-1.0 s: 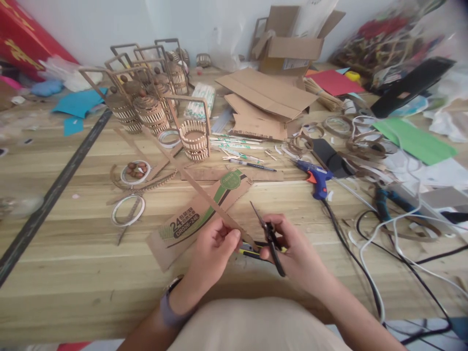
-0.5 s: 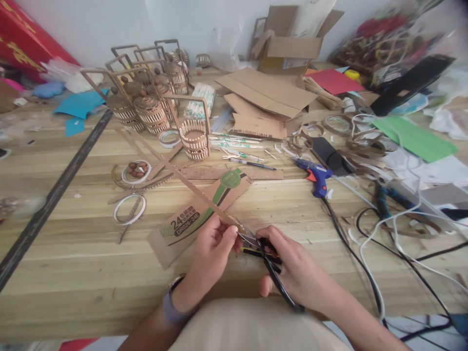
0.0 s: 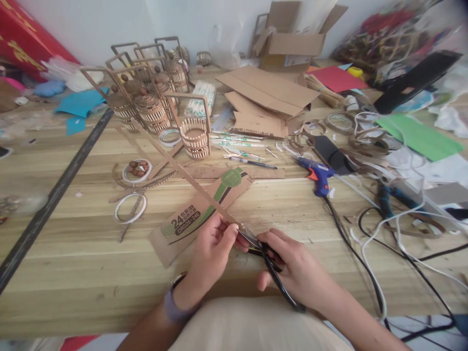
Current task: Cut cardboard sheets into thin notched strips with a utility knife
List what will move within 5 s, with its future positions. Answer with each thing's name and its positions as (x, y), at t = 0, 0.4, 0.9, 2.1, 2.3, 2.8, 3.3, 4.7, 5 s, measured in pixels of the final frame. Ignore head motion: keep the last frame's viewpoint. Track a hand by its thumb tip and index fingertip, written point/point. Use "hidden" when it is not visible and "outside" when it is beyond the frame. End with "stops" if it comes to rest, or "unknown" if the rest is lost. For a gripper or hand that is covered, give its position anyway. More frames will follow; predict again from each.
black-handled scissors: (269, 259) (270, 259) (267, 259) (269, 266) (269, 266) (298, 220) (299, 211) stops
long thin cardboard strip: (200, 188) (200, 188) (203, 186) (206, 191) (206, 190) (204, 196) (267, 170) (241, 208) (237, 205)
left hand: (241, 221)/(239, 230) (242, 223)/(241, 230) (247, 228)/(246, 235) (239, 225)/(238, 234) (239, 226)/(238, 235) (234, 223)/(233, 232) (263, 240)/(251, 246) (255, 237)/(246, 243) (249, 231)/(243, 238)
right hand: (247, 276)/(256, 254) (249, 269)/(260, 259) (244, 280)/(251, 251) (249, 271)/(254, 264) (248, 269)/(259, 268) (285, 218)/(293, 210) (259, 231)/(254, 225) (252, 225)/(251, 226) (255, 238)/(249, 241)

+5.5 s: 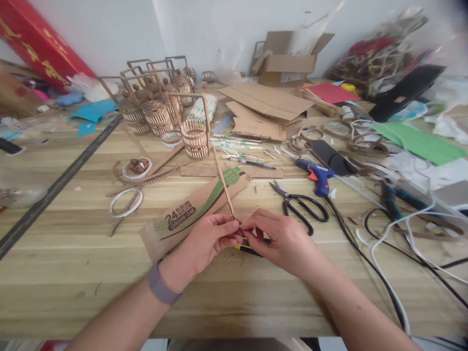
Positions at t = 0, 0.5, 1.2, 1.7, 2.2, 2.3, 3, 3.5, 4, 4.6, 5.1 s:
long thin cardboard strip: (227, 193) (225, 194) (227, 196) (261, 206) (234, 158) (272, 126) (180, 169) (187, 174) (192, 178) (196, 174) (193, 154)
left hand: (244, 223)/(240, 227) (243, 222)/(237, 225) (246, 224)/(240, 229) (263, 287)/(255, 287) (172, 208)/(187, 235) (201, 206)/(210, 225) (235, 215)/(237, 225) (234, 209)/(234, 218) (237, 211)/(233, 220) (235, 215)/(236, 221) (237, 224)/(240, 225)
right hand: (249, 232)/(243, 236) (247, 231)/(243, 235) (248, 232)/(241, 237) (261, 211)/(251, 214) (324, 167)/(320, 170) (318, 172)/(316, 171) (246, 223)/(236, 217) (247, 232)/(239, 235) (249, 234)/(241, 237) (251, 240)/(244, 247) (246, 242)/(244, 251)

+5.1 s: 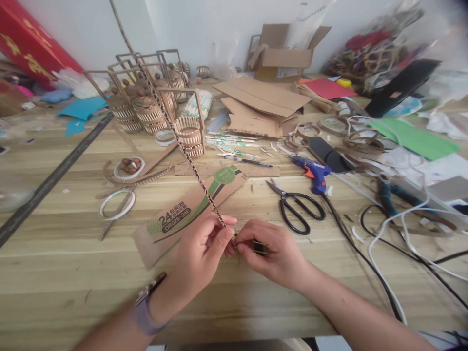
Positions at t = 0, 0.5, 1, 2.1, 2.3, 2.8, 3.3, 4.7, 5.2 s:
long thin cardboard strip: (184, 153) (191, 142) (195, 142) (269, 136) (266, 136) (265, 147) (273, 137) (230, 194) (237, 188)
cardboard sheet with green print on one side: (189, 211) (189, 211) (189, 211) (209, 205) (191, 224) stops
left hand: (232, 226)/(234, 227) (231, 227)/(235, 223) (232, 224)/(235, 220) (209, 205)/(211, 198) (237, 227)/(237, 226) (240, 231)/(244, 237) (237, 232)/(244, 237) (233, 234)/(235, 242) (240, 231)/(246, 227)
right hand: (241, 244)/(239, 253) (242, 244)/(236, 252) (243, 240)/(237, 247) (256, 216)/(256, 223) (254, 220)/(255, 227) (250, 228)/(251, 238) (247, 230)/(248, 239) (246, 230)/(242, 234) (246, 227)/(241, 231)

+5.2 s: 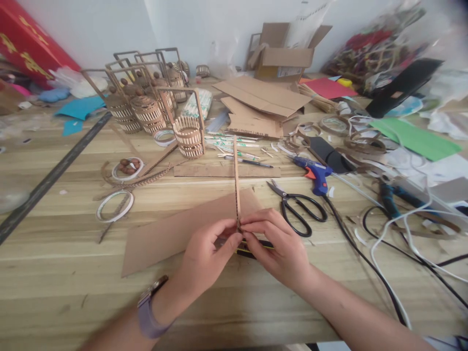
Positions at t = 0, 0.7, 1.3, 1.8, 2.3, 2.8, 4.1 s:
long thin cardboard strip: (238, 190) (251, 180) (234, 191) (241, 183) (238, 189) (240, 185) (239, 194)

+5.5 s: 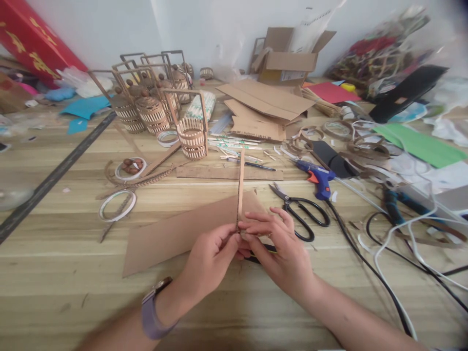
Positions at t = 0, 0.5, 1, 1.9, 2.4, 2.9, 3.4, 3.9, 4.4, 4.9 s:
long thin cardboard strip: (241, 202) (239, 205) (240, 209) (241, 212) (239, 210) (244, 210) (239, 214) (241, 215) stops

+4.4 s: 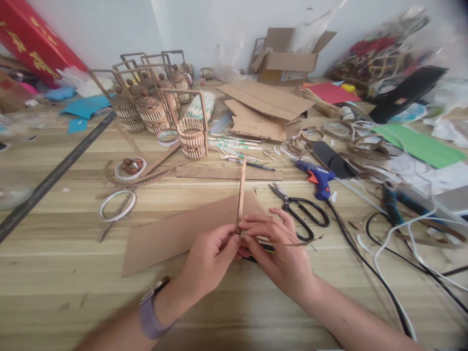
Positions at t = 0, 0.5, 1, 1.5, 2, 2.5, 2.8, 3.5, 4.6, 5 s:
long thin cardboard strip: (240, 216) (241, 218) (238, 220) (241, 221) (238, 222) (242, 222) (241, 224) (239, 224) (229, 223) (226, 222)
left hand: (244, 234)/(254, 234) (243, 235)/(253, 237) (244, 232)/(253, 234) (244, 238)/(255, 237) (244, 231)/(252, 234) (244, 237)/(254, 242) (243, 238)/(254, 242) (245, 235)/(253, 244) (235, 218)/(237, 231) (230, 215)/(237, 223)
right hand: (248, 233)/(247, 238) (253, 232)/(251, 236) (246, 235)/(244, 238) (256, 228)/(250, 232) (246, 236)/(245, 236) (254, 230)/(251, 234) (254, 229)/(249, 233) (249, 235)/(245, 238) (290, 209)/(289, 198) (297, 216)/(293, 202)

